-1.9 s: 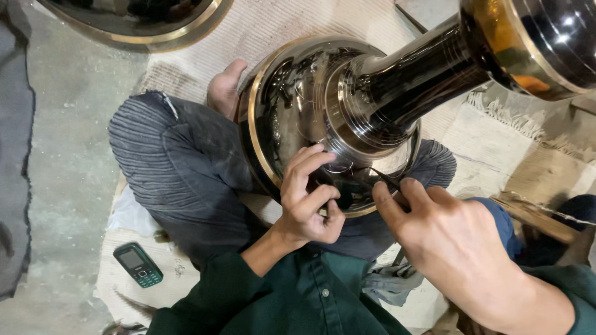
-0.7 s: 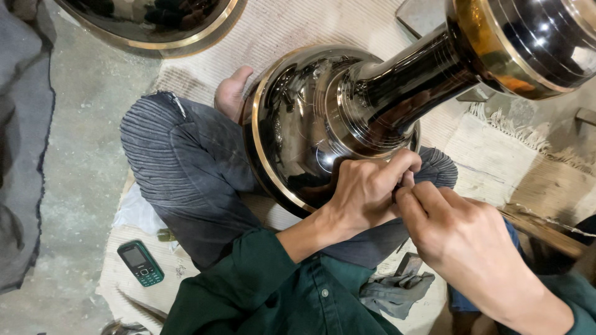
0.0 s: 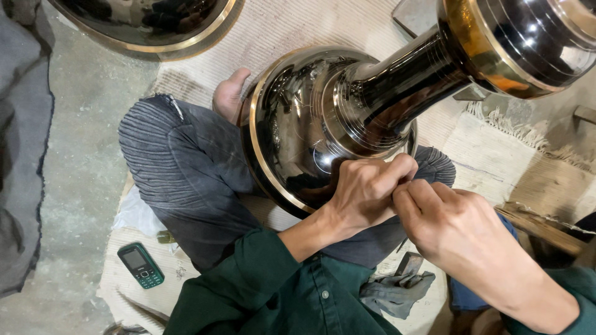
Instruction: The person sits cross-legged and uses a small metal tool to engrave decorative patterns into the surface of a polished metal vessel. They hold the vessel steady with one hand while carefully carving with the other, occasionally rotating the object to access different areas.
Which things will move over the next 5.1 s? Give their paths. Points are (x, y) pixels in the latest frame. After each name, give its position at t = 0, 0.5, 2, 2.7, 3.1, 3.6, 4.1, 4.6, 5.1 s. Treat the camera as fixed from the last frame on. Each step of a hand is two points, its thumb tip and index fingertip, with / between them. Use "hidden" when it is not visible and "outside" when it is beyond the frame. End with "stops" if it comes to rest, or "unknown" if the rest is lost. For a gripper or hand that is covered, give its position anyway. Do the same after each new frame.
metal engraving divider: (392, 189) (384, 191) (395, 184) (390, 189) (389, 189) (388, 190) (385, 183) (378, 183) (379, 185)
left hand: (412, 180)/(405, 174) (350, 202)/(347, 153) (391, 204)/(406, 152) (407, 181)/(404, 171) (406, 177)/(410, 169) (403, 179)/(410, 168) (350, 195)/(328, 150) (335, 199)/(331, 147) (329, 200)/(332, 148)
right hand: (418, 221)/(404, 199) (415, 231)/(388, 183) (411, 216)/(402, 199) (412, 208)/(407, 194) (412, 203)/(402, 189) (412, 204)/(402, 185) (407, 214)/(395, 194) (397, 208)/(385, 191) (403, 213)/(388, 191)

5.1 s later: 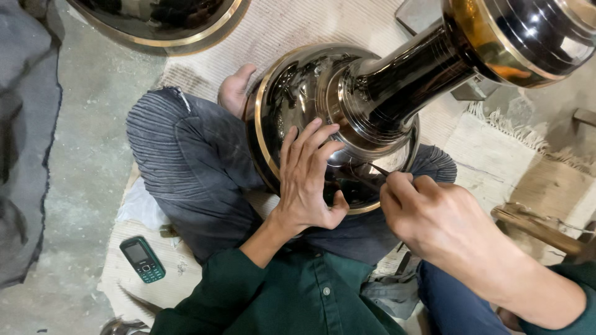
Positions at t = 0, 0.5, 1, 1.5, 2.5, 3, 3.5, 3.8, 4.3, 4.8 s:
black and brass long-necked vase: (393, 90) (396, 89) (396, 94) (391, 97) (399, 92) (404, 96) (402, 97) (406, 96) stops
metal engraving divider: (386, 179) (396, 177) (397, 167) hidden hidden hidden (388, 173) (395, 179) stops
left hand: (335, 195)/(338, 142) (338, 191)/(344, 141) (347, 194)/(379, 154) (356, 197)/(379, 160) (343, 192)/(361, 142) (417, 120)/(396, 47) stops
right hand: (409, 207)/(395, 185) (427, 205)/(413, 188) (427, 188)/(427, 181) (420, 174)/(419, 164) (419, 173)/(407, 158) (399, 188)/(375, 165) (405, 186)/(376, 162) (404, 191)/(380, 168) (389, 179)/(373, 160) (406, 191)/(389, 177)

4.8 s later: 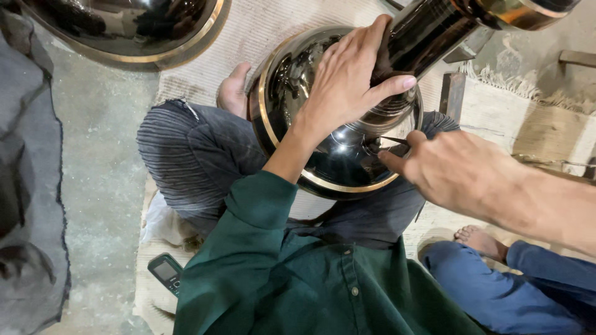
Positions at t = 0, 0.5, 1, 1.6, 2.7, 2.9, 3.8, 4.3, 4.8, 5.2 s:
black and brass long-necked vase: (399, 61) (400, 62) (405, 64) (409, 66) (429, 52) (433, 54) (413, 61) stops
metal engraving divider: (399, 147) (403, 142) hidden hidden (458, 151) (455, 151) (439, 137) (433, 139) (431, 138) (411, 135)
left hand: (413, 83)/(381, 15) (412, 83)/(380, 15) (418, 84)/(387, 15) (424, 85)/(390, 15) (465, 56)/outside (420, 111)/(391, 33) (395, 140)/(354, 82) (396, 139)/(354, 82) (396, 139)/(354, 81) (396, 145)/(353, 85)
right hand: (415, 157)/(395, 147) (412, 151)/(397, 130) (438, 134)/(431, 131) (433, 145)/(444, 139) (474, 163)/(459, 151) (468, 157)/(459, 145) (441, 152)/(436, 126) (442, 153)/(431, 127) (438, 155)/(430, 124) (442, 144)/(411, 116)

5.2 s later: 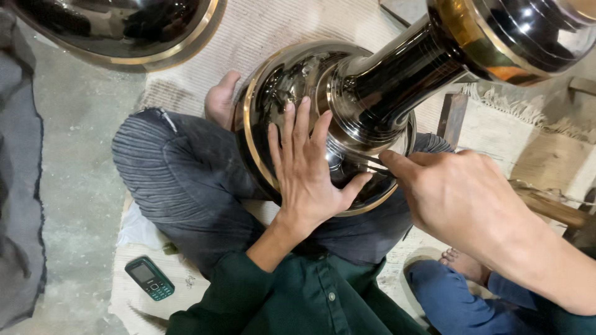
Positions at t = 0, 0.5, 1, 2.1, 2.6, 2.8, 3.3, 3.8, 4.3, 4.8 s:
metal engraving divider: (382, 167) (381, 172) (377, 171) (377, 172) (378, 175) (378, 175) hidden hidden hidden (469, 174)
left hand: (368, 174)/(323, 110) (354, 190)/(315, 120) (351, 187)/(314, 119) (347, 186)/(318, 117) (344, 185)/(317, 118) (345, 185)/(318, 118) (347, 185)/(320, 117) (352, 186)/(323, 117) (354, 186)/(321, 119) (403, 197)/(391, 161)
right hand: (412, 181)/(384, 147) (397, 194)/(372, 165) (390, 193)/(371, 171) (388, 191)/(366, 171) (393, 190)/(403, 179) (393, 192)/(387, 170) (424, 167)/(416, 170) (405, 162)/(418, 168) (429, 167)/(399, 156) (453, 197)/(479, 162)

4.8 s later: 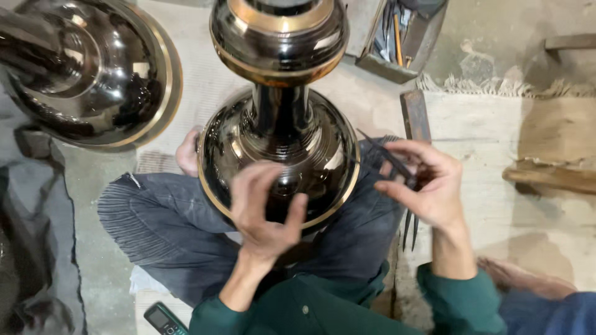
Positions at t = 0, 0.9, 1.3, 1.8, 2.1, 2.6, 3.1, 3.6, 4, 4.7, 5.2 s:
black and brass long-necked vase: (281, 116) (281, 116) (276, 109) (250, 115) (248, 112) (248, 110) (251, 107) (257, 111) (260, 112) (266, 114) (272, 114)
metal engraving divider: (391, 160) (399, 218) (443, 170) (416, 147) (416, 144) (415, 142) (416, 145) (417, 150) (417, 152) (413, 144) (414, 156)
left hand: (304, 189)/(279, 162) (397, 186)/(401, 175) (338, 164)/(340, 148) (312, 176)/(307, 166) (313, 173)/(308, 162) (316, 173)/(309, 158) (317, 171)/(312, 154) (316, 177)/(315, 157) (316, 179)/(317, 155) (307, 186)/(316, 155) (307, 186)/(317, 153)
right hand: (385, 185)/(395, 147) (414, 209)/(381, 193) (440, 181)/(445, 164) (412, 156)/(412, 145) (410, 156)/(409, 144) (410, 154)/(409, 142) (412, 154)/(410, 143) (413, 157)/(411, 146) (412, 158)/(410, 147) (411, 154)/(409, 145) (411, 167)/(409, 156)

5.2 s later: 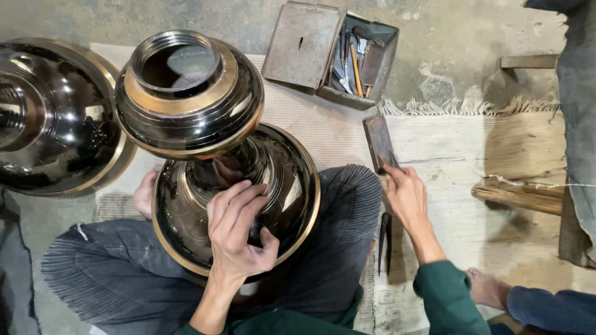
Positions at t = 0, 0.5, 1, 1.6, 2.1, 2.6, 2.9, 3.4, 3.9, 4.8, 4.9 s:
black and brass long-necked vase: (220, 160) (221, 159) (224, 157) (224, 159) (222, 158) (222, 158) (228, 158) (227, 166) (243, 170) (237, 167) (232, 167)
metal engraving divider: (389, 163) (388, 161) (386, 143) (390, 157) (390, 158) (385, 143) (392, 155) (396, 136) (390, 197) (312, 221) (308, 219)
left hand: (263, 229)/(265, 196) (261, 230)/(264, 198) (260, 227)/(263, 198) (260, 228)/(264, 197) (262, 228)/(265, 196) (261, 228)/(263, 195) (263, 230)/(266, 194) (243, 248)/(230, 206) (237, 196)/(194, 158) (256, 188)/(204, 140) (256, 223)/(199, 179)
right hand: (388, 175)/(384, 164) (387, 169)/(384, 159) (385, 153)/(382, 144) (389, 169)/(386, 157) (386, 168)/(383, 157) (384, 157)/(380, 147) (389, 165)/(386, 154) (397, 146)/(396, 136) (386, 204)/(387, 181) (318, 221)/(307, 204) (314, 228)/(306, 201)

